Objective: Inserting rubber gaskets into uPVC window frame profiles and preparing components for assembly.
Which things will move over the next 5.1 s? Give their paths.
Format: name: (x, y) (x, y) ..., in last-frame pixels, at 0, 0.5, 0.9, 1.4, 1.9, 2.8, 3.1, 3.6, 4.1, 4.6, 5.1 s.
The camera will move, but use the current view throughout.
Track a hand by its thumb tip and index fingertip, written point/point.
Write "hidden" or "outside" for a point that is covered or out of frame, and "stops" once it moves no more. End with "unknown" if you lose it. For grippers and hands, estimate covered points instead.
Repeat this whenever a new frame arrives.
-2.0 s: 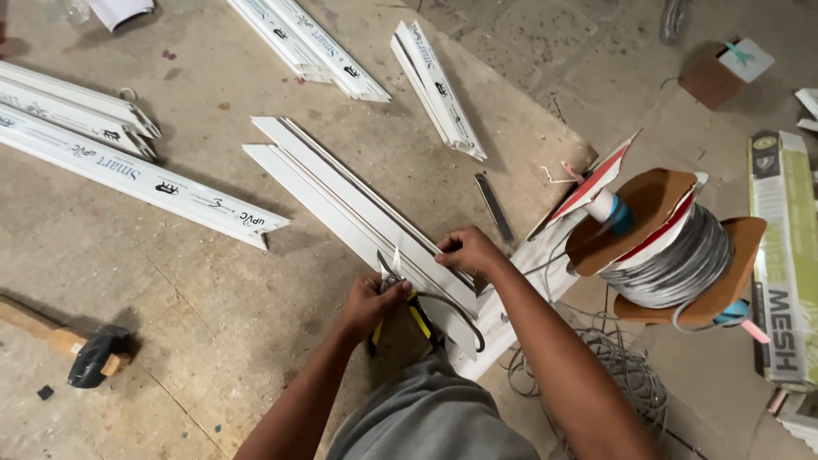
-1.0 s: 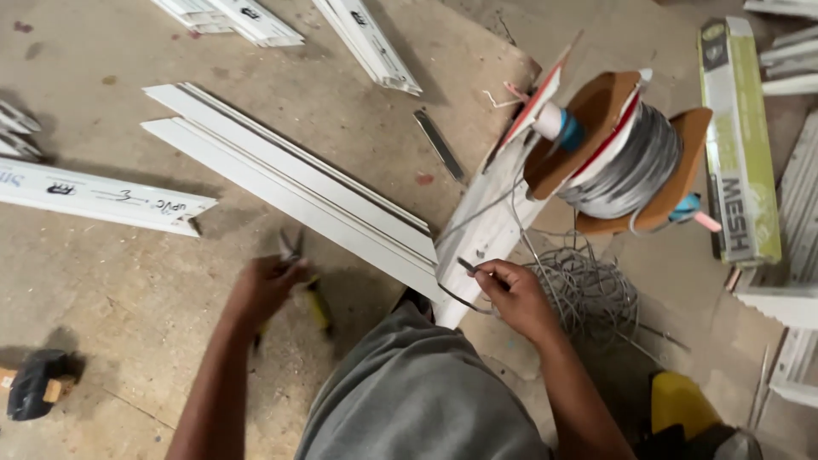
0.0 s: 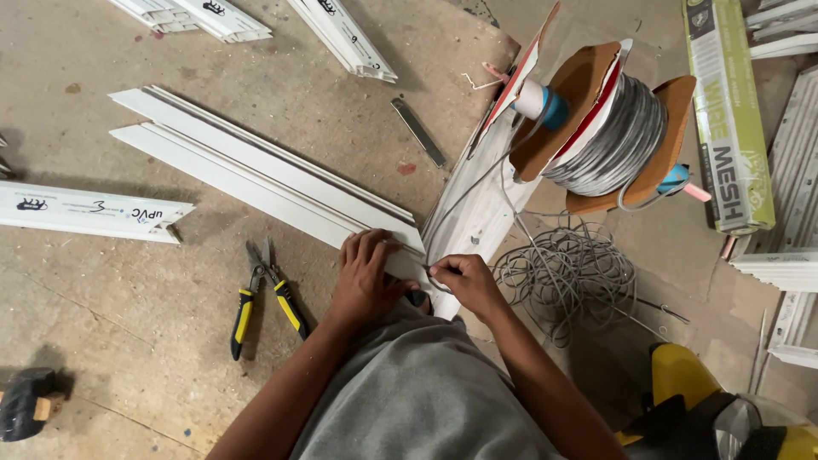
yellow and black pliers: (266, 291) (266, 291) (266, 291) (266, 291) (266, 291) (266, 291) (266, 291) (266, 291) (266, 291) (266, 291) (297, 284)
grey gasket strip: (432, 272) (424, 261) (423, 262) (393, 253) (327, 213) (235, 165) (236, 162) (247, 167) (249, 165) (288, 194) (449, 266)
left hand: (420, 287)/(397, 243) (418, 285)/(406, 245) (415, 286)/(404, 247) (406, 285)/(348, 241) (386, 269)/(345, 233) (373, 257)/(337, 227) (375, 255)/(338, 224) (376, 258)/(339, 227) (379, 260)/(344, 231) (352, 264)/(307, 239) (317, 275)/(285, 256)
right hand: (432, 271)/(431, 275) (419, 265)/(422, 263) (436, 272)/(432, 264) (400, 284)/(401, 264) (338, 241)/(337, 219) (251, 204)/(260, 177) (242, 199)/(252, 171) (258, 201)/(264, 176) (262, 203)/(265, 176) (296, 205)/(286, 164) (419, 283)/(405, 273)

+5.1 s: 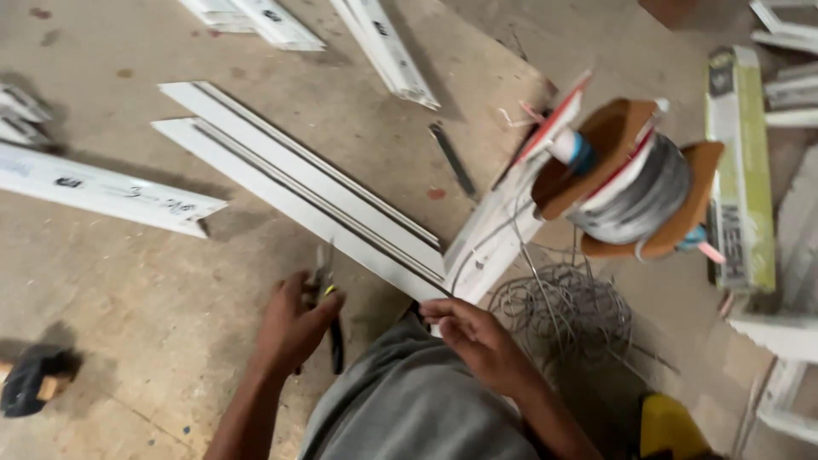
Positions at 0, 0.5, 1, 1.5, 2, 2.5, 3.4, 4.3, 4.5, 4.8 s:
yellow and black pliers: (321, 300) (527, 333) (530, 359) (509, 366) (498, 375) (488, 354) (491, 350) (488, 335) stops
medium white uPVC profile: (300, 207) (300, 207) (300, 207) (300, 207) (300, 207) (313, 228) (299, 227) stops
grey gasket strip: (450, 291) (450, 291) (450, 291) (450, 291) (450, 291) (471, 295) (482, 310) (494, 310) stops
left hand: (342, 294)/(313, 271) (480, 320)/(481, 266) (409, 252)/(414, 216) (417, 244)/(425, 214) (442, 274)/(453, 236) (437, 307)/(450, 271) (478, 306)/(465, 299) (482, 307)/(475, 306) stops
right hand: (442, 317)/(427, 304) (526, 367)/(506, 328) (523, 383)/(515, 355) (505, 395)/(493, 371) (497, 398)/(492, 371) (488, 380)/(485, 374) (485, 371)/(487, 377) (476, 348)/(478, 355) stops

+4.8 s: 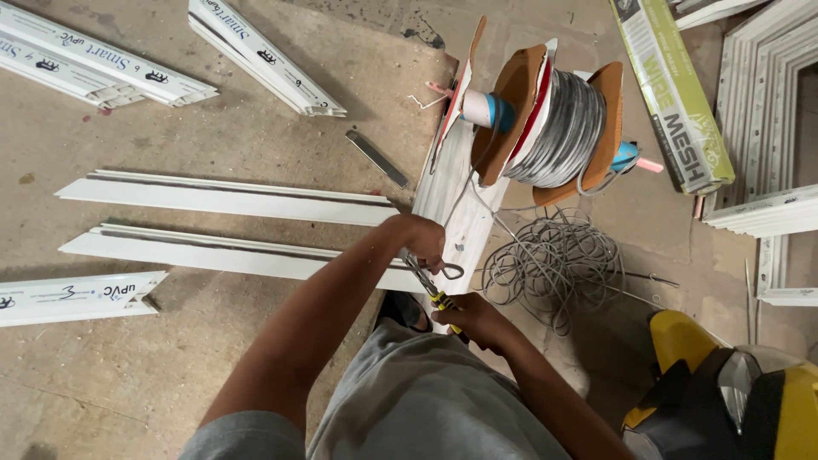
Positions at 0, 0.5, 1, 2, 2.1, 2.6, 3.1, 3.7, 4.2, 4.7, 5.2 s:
yellow and black pliers: (440, 299) (440, 298) (501, 337) (376, 324) (376, 326) (380, 329) (380, 329) (359, 280) (294, 309) (273, 322) (266, 331)
medium white uPVC profile: (239, 254) (237, 253) (220, 254) (226, 253) (226, 256) (224, 258) (213, 267) (170, 285) (170, 285) (186, 283) (208, 274)
medium white uPVC profile: (231, 197) (231, 197) (231, 197) (231, 197) (231, 197) (231, 197) (231, 197) (231, 197) (230, 196) (229, 225) (256, 237)
grey gasket strip: (451, 270) (452, 271) (442, 271) (292, 326) (287, 315) (287, 314) (297, 314) (333, 356) (345, 346) (341, 342) (337, 348)
left hand: (436, 274)/(430, 271) (439, 273)/(433, 273) (423, 276)/(424, 275) (242, 241)/(242, 253) (263, 239)/(241, 255) (258, 239)/(242, 255) (264, 237)/(242, 252) (300, 268)/(317, 279) (251, 281)/(285, 283) (228, 296)/(257, 297) (225, 297)/(265, 299)
right hand: (434, 314)/(445, 324) (433, 310)/(447, 326) (507, 362)/(497, 339) (380, 350)/(370, 272) (383, 355)/(373, 275) (387, 358)/(377, 274) (387, 357)/(373, 277) (346, 303)/(358, 298) (328, 224)/(333, 173) (346, 257)/(353, 216) (351, 287)/(355, 234)

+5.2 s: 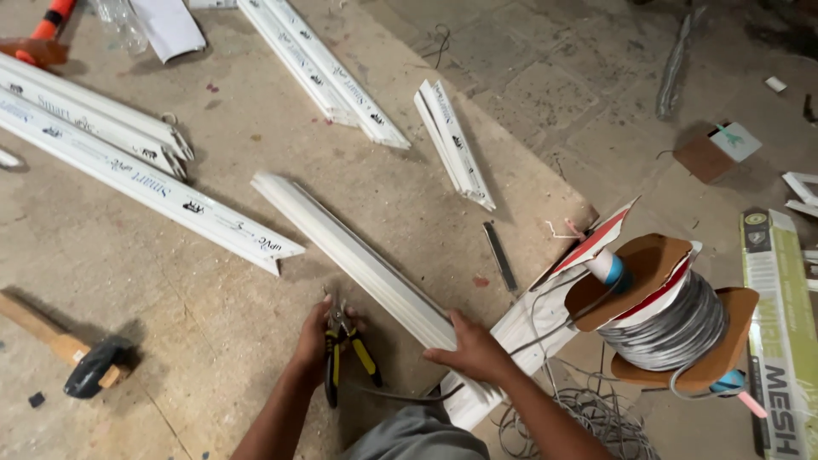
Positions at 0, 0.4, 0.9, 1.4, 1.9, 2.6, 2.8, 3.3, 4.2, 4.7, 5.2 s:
yellow and black pliers: (344, 345) (390, 349) (403, 345) (374, 348) (359, 261) (368, 252) (370, 253) (369, 254) (374, 250) stops
medium white uPVC profile: (364, 279) (394, 306) (385, 280) (398, 279) (429, 217) (501, 139) (514, 153) (514, 153) (499, 128) (500, 139) (493, 132)
medium white uPVC profile: (381, 266) (392, 272) (396, 266) (405, 272) (437, 214) (494, 146) (507, 158) (507, 158) (491, 132) (492, 143) (488, 138)
grey gasket strip: (396, 396) (409, 396) (398, 379) (385, 384) (402, 365) (376, 299) (377, 301) (376, 300) (390, 314) (385, 314) (385, 307)
left hand: (332, 298)/(357, 318) (395, 298)/(400, 311) (404, 292)/(399, 309) (365, 297)/(375, 308) (348, 231)/(358, 240) (354, 229)/(361, 235) (356, 230)/(363, 237) (357, 229)/(364, 238) stops
right hand: (429, 349)/(453, 306) (465, 344)/(434, 367) (429, 383)/(455, 326) (429, 372)/(455, 338) (465, 327)/(491, 306) (522, 197)/(546, 172) (487, 173)/(515, 160) (446, 172)/(472, 162) (506, 171)/(531, 154) (504, 173)/(525, 150) (500, 168)/(521, 147)

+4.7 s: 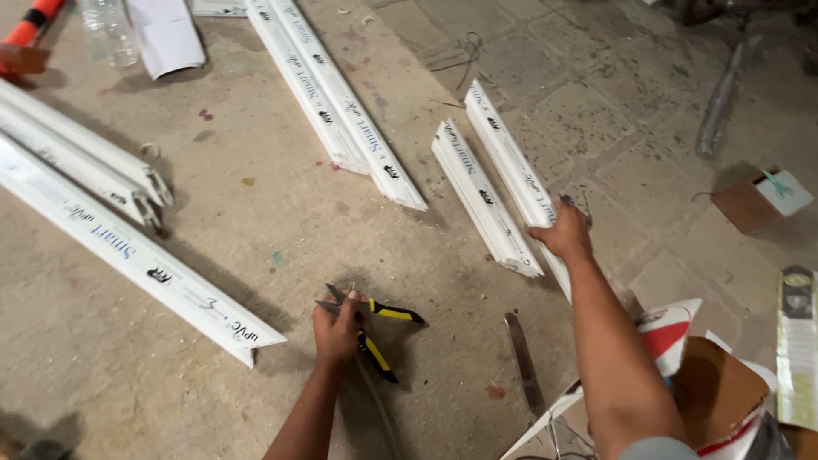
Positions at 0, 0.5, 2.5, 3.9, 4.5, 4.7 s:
yellow and black pliers: (367, 326) (372, 321) hidden (483, 455) (531, 454) (530, 456)
white uPVC sash profile: (74, 169) (74, 169) (35, 160) (345, 311) (339, 294) (335, 283)
white uPVC sash profile: (87, 141) (87, 141) (117, 128) (348, 243) stops
grey gasket strip: (380, 409) (380, 398) hidden outside outside outside
left hand: (353, 294)/(362, 302) (356, 291)/(362, 303) (415, 294)/(406, 309) (461, 416)/(467, 431) (420, 329)/(354, 307) (395, 332)/(343, 320)
right hand: (528, 231)/(554, 206) (523, 225)/(548, 201) (240, 196)/(261, 169) outside outside outside

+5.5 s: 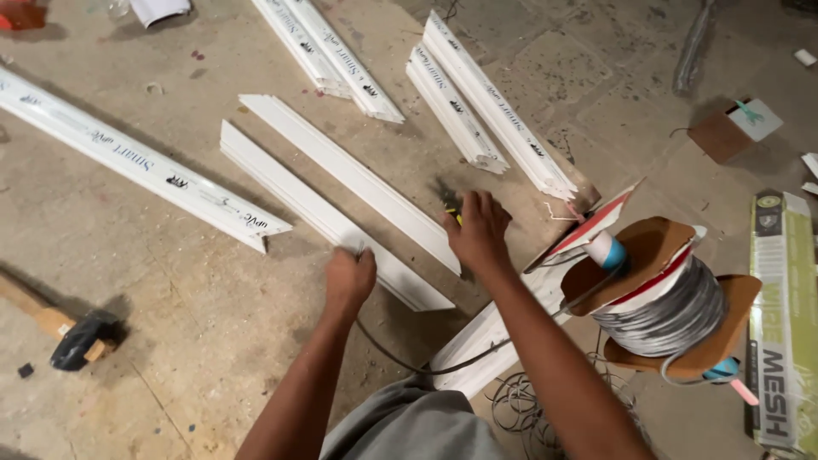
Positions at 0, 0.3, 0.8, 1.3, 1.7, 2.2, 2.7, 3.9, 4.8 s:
white uPVC sash profile: (330, 220) (322, 206) (328, 218) (328, 216) (327, 215) (326, 214) (322, 216) (327, 227) (312, 217)
grey gasket strip: (394, 359) (449, 298) (464, 332) (445, 319) (438, 314) (435, 316) (408, 295) (385, 281) (445, 331)
left hand: (366, 248)/(352, 258) (430, 265)/(450, 269) (465, 322)/(456, 330) (401, 281)/(397, 262) (403, 282)/(398, 262) (415, 292)/(396, 262) (392, 276)/(370, 244) (378, 252)/(346, 223) (359, 248)/(326, 218)
right hand: (446, 218)/(460, 203) (444, 309)/(438, 302) (465, 342)/(458, 336) (440, 324)/(442, 325) (437, 318)/(439, 320) (439, 327)/(446, 319) (424, 330)/(427, 301) (424, 336)/(425, 305) (484, 365)/(499, 350)

